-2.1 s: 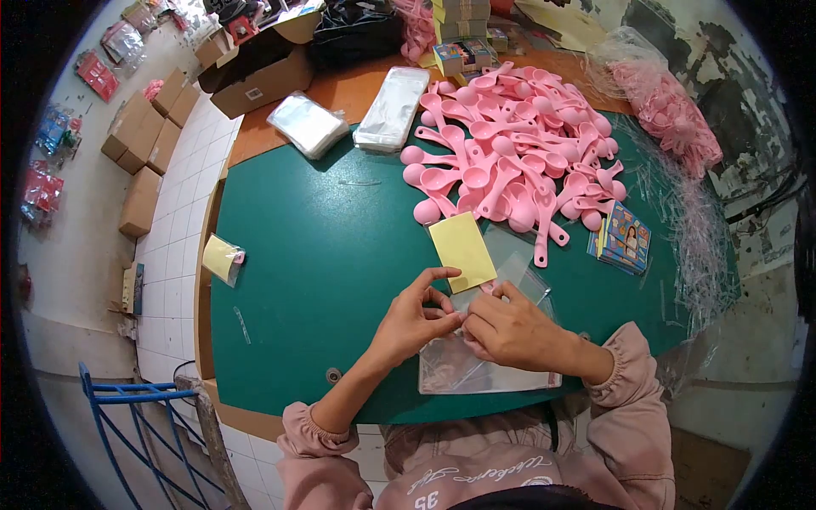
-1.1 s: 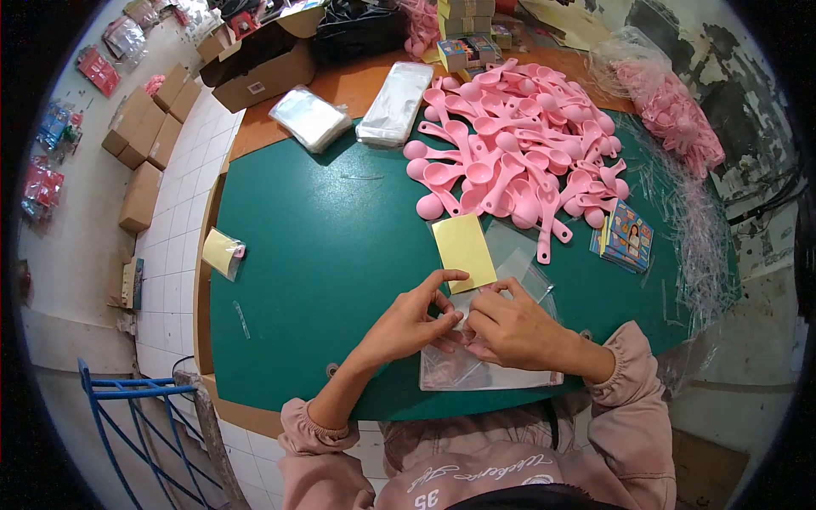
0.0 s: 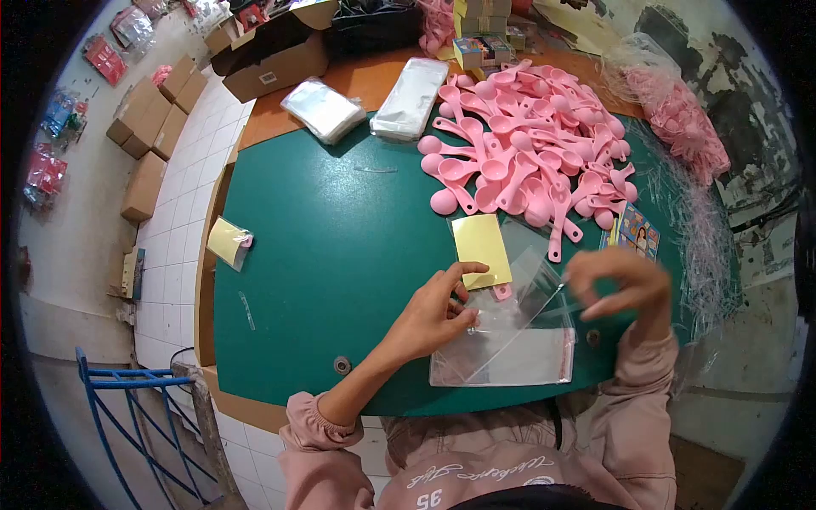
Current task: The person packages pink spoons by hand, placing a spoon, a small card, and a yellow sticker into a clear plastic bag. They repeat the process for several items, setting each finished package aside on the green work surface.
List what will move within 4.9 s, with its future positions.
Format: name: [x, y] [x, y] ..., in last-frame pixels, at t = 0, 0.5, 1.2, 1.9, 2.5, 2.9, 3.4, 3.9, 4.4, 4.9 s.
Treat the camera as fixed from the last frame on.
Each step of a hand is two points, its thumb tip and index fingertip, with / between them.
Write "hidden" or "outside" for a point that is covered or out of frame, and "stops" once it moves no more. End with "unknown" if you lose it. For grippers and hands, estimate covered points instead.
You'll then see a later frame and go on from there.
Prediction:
clear packet with yellow card and pink spoon: [485, 259] [486, 252] [486, 253] [485, 252] [453, 255] [256, 256] stops
pink plastic spoon: hidden hidden [516, 184] hidden hidden hidden hidden [544, 182] [559, 215] [553, 217]
clear plastic bag: hidden hidden hidden hidden [502, 273] [502, 273] [502, 273] [475, 296] [496, 284] [484, 278]
left hand: [471, 315]/[481, 268] [476, 294]/[483, 266] [477, 306]/[469, 292] [473, 288]/[458, 267] [434, 260]/[409, 219] [239, 253]/[223, 240] [502, 287]/[495, 266] [514, 281]/[512, 265] [501, 263]/[499, 251] [493, 247]/[484, 220]
right hand: [588, 319]/[590, 302] [507, 318]/[511, 270] [513, 288]/[515, 284] [511, 275]/[506, 251] [536, 249]/[546, 220] [539, 246]/[538, 245] [538, 192]/[534, 182] [576, 183]/[569, 176] [599, 192]/[590, 186] [583, 205]/[572, 180]

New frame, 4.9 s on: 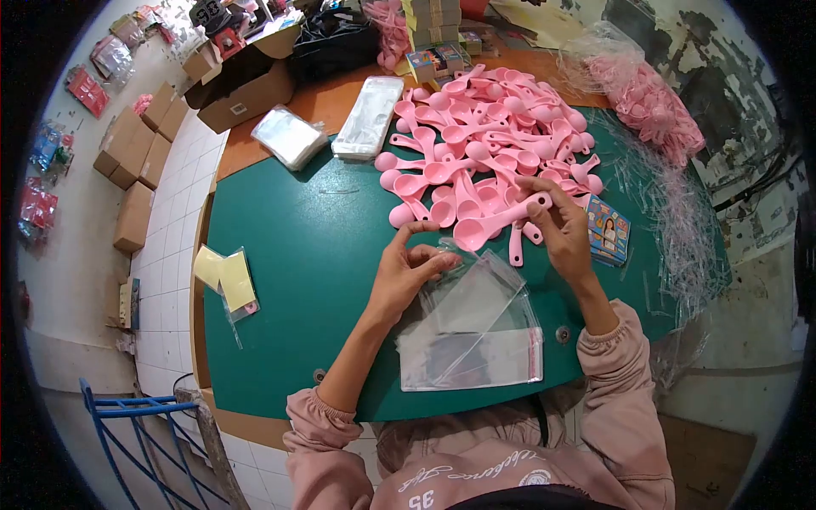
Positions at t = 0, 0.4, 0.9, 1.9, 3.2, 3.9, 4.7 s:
pink plastic spoon: [500, 221] [495, 231] [474, 258] [424, 305] [423, 313] [457, 282] [459, 318]
clear plastic bag: [431, 287] [427, 293] [432, 297] [425, 295] [433, 301] [461, 274] [435, 315]
picture card with yellow back: hidden hidden [604, 228] [603, 227] [486, 261] [455, 263] [428, 286]
left hand: [447, 256]/[438, 230] [446, 253]/[439, 235] [446, 250]/[458, 248] [432, 239]/[446, 246] [458, 257]/[462, 267] [421, 298]/[425, 253] [435, 371]/[400, 327]
right hand: [529, 205]/[517, 182] [523, 212]/[510, 187] [489, 239]/[488, 207] [618, 222]/[633, 207] [503, 232]/[496, 221] [483, 265]/[496, 258] [472, 380]/[464, 361]

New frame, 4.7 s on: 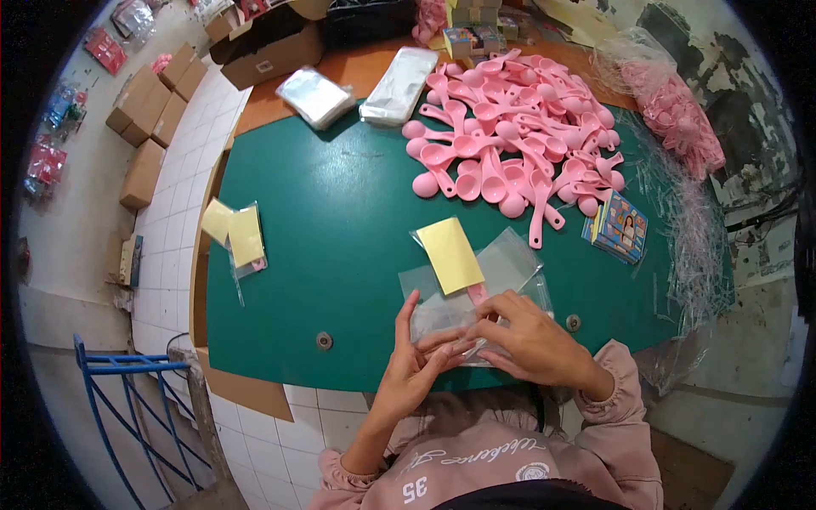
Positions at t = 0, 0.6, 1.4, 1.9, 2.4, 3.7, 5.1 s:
pink plastic spoon: [477, 292] [471, 308] [450, 309] [448, 308] [444, 314] [449, 318] [422, 305]
clear plastic bag: [459, 283] [454, 298] [436, 302] [435, 303] [434, 304] [431, 298] [402, 273]
picture card with yellow back: [450, 255] [447, 269] [433, 266] [431, 266] [432, 270] [431, 270] [400, 260]
left hand: [447, 344]/[415, 296] [444, 351]/[425, 311] [424, 352]/[397, 314] [411, 351]/[392, 315] [412, 349]/[411, 325] [405, 355]/[405, 335] [387, 317]/[381, 285]
right hand: [484, 356]/[478, 335] [464, 371]/[470, 354] [451, 377]/[452, 355] [432, 372]/[432, 358] [636, 212]/[635, 209] [460, 344]/[465, 328] [487, 288]/[487, 266]

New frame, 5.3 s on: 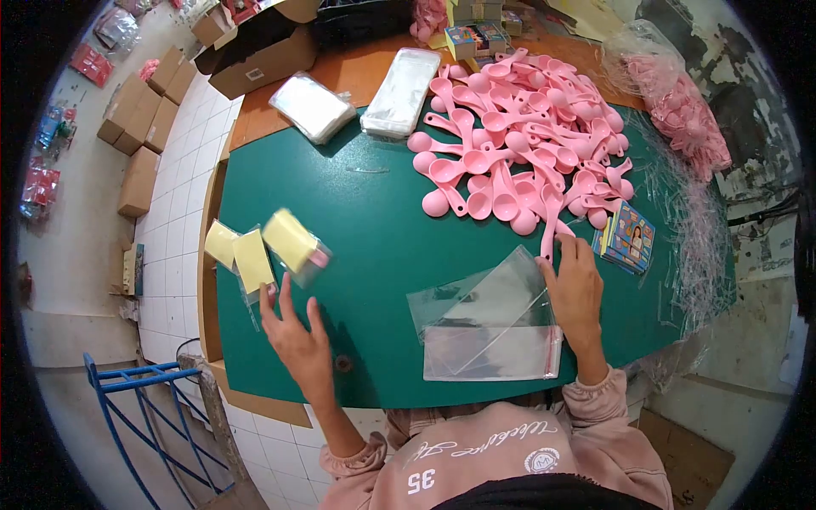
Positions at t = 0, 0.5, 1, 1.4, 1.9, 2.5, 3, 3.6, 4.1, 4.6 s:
pink plastic spoon: [318, 258] [294, 216] stops
clear plastic bag: [298, 246] [273, 223] stops
picture card with yellow back: [289, 240] [265, 220] stops
pink plastic spoon: [551, 224] [550, 236] [576, 269] [564, 281] [531, 307] [467, 334] [491, 331] [500, 362] [496, 322] [481, 324]
clear plastic bag: [465, 300] [467, 303] [491, 311] [483, 315] [497, 330] [471, 325] [478, 333] [492, 348] [498, 320] [460, 309]
picture card with yellow back: hidden hidden hidden hidden [639, 239] [633, 237] [548, 305] [510, 346] [497, 316] [457, 288]
left hand: [314, 301]/[298, 276] [509, 286]/[507, 266] [510, 292]/[500, 278] [501, 301]/[497, 272] [510, 314]/[510, 323] [480, 286]/[502, 287] [496, 304]/[505, 306] [498, 349]/[495, 291] [463, 334]/[444, 281] [448, 350]/[422, 308]
right hand: [546, 259]/[561, 238] [566, 262]/[575, 248] [618, 269]/[616, 261] [609, 272]/[611, 260] [563, 277]/[564, 272] [649, 235]/[663, 234] [572, 302]/[570, 286] [530, 348]/[530, 335] [533, 320]/[534, 306] [478, 375]/[475, 354]

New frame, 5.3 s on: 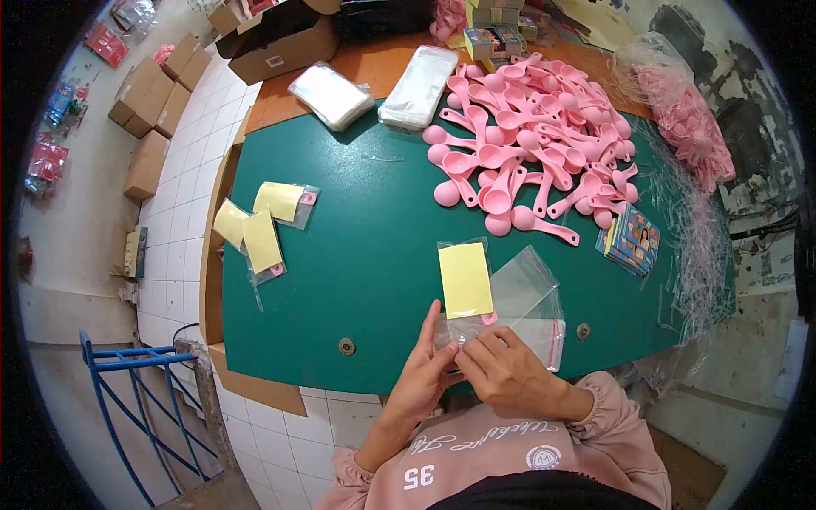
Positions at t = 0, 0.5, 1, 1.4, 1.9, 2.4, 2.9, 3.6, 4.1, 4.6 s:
pink plastic spoon: [488, 319] [488, 311] [493, 322] [498, 337] [494, 337] [356, 266] [308, 250] stops
clear plastic bag: [467, 303] [467, 299] [471, 304] [474, 305] [469, 301] [339, 240] [306, 217] stops
picture card with yellow back: [465, 279] [465, 274] [470, 281] [474, 296] [470, 295] [336, 234] [306, 212] stops
pink plastic spoon: [543, 226] [543, 226] [543, 226] [543, 226] [543, 226] [543, 226] [589, 249] [572, 286] [563, 278] [514, 312]
clear plastic bag: hidden hidden hidden hidden hidden [502, 289] [513, 291] [489, 265] [489, 308] [494, 318]
left hand: [454, 344]/[437, 306] [457, 346]/[474, 321] [468, 351]/[491, 350] [467, 355]/[465, 344] [455, 345]/[448, 335] [349, 289]/[332, 255] [514, 279]/[517, 245] [502, 263]/[501, 249] [511, 291]/[508, 264] [519, 295]/[521, 317]
right hand: [473, 376]/[468, 356] [651, 262]/[646, 249] [498, 343]/[495, 318] [504, 344]/[505, 333] [501, 324]/[509, 321] [567, 241]/[567, 219] [611, 252]/[612, 242] [598, 274]/[602, 266] [592, 273]/[614, 260] [583, 301]/[556, 276]

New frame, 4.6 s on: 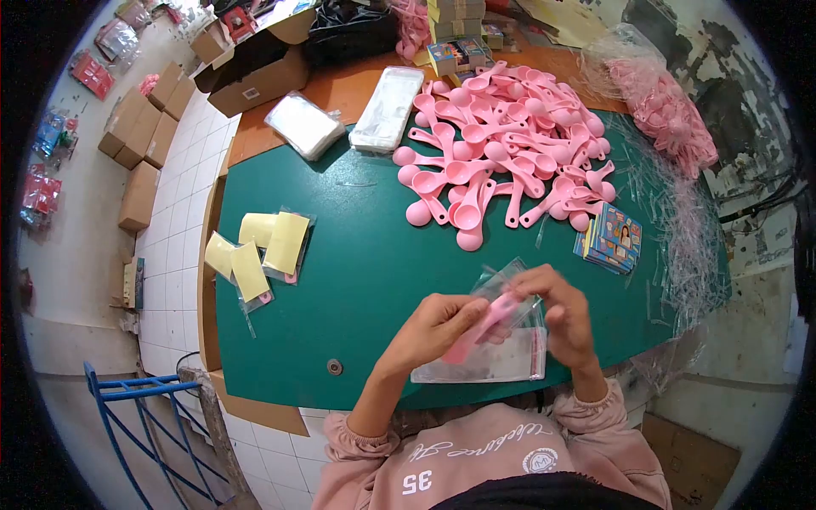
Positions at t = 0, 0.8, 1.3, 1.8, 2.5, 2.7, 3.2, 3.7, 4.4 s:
pink plastic spoon: [483, 325] [454, 334] [487, 359] [495, 343] [469, 328] [470, 328] [466, 334] [467, 331] [482, 343]
clear plastic bag: [469, 331] [460, 326] [480, 347] [499, 336] [453, 315] [452, 314] [453, 317] [454, 317] [463, 310]
picture card with yellow back: [617, 236] [588, 243] [513, 329] [497, 329] [447, 289] [448, 288] [448, 293] [449, 294] [461, 303]
left hand: [488, 309]/[495, 329] [472, 290]/[490, 293] [503, 330]/[511, 309] [457, 363]/[462, 309] [440, 356]/[430, 321] [429, 364]/[417, 327] [441, 363]/[419, 322] [444, 363]/[459, 351] [451, 363]/[447, 356]
right hand: [545, 312]/[521, 288] [609, 252]/[609, 238] [532, 330]/[533, 309] [528, 330]/[531, 316] [490, 375]/[480, 349] [465, 382]/[464, 364] [458, 395]/[457, 385] [614, 232]/[616, 204] [487, 356]/[492, 342]

